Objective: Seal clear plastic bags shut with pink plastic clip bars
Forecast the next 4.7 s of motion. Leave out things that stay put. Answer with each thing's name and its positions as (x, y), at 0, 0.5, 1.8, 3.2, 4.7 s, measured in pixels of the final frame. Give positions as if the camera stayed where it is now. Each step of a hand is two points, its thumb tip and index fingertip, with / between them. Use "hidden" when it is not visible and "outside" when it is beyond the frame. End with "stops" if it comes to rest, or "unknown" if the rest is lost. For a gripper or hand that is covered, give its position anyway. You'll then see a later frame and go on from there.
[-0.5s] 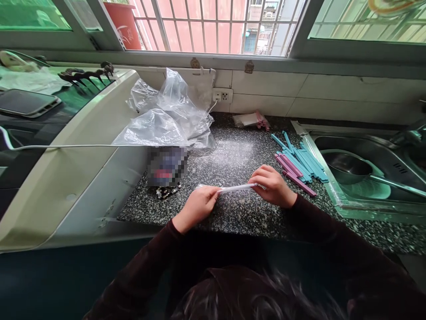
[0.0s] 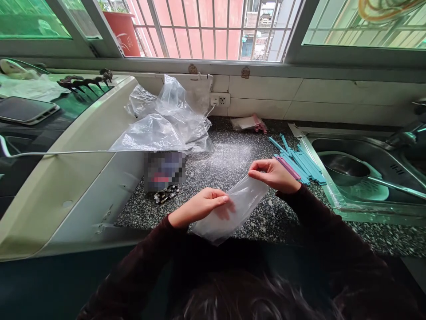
folded clear plastic bag: (231, 207) (232, 202) (241, 207) (236, 191) (231, 195)
left hand: (233, 199)/(236, 211) (232, 194)/(235, 201) (223, 217)/(218, 230) (227, 188)/(222, 197) (230, 188)/(229, 197)
right hand: (247, 173)/(251, 178) (251, 173)/(256, 178) (250, 173)/(254, 176) (253, 164)/(255, 168) (248, 172)/(251, 176)

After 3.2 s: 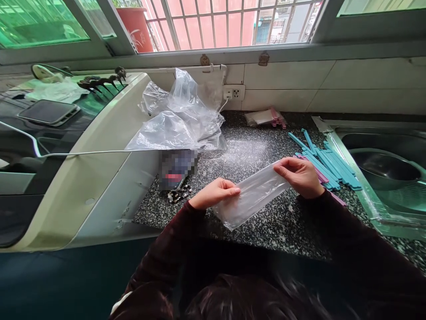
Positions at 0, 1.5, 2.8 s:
folded clear plastic bag: (253, 196) (246, 199) (245, 208)
left hand: (243, 191)/(236, 200) (246, 191)/(244, 200) (247, 191)/(244, 196)
right hand: (273, 166)/(275, 170) (267, 174)/(270, 179) (264, 180)/(266, 184)

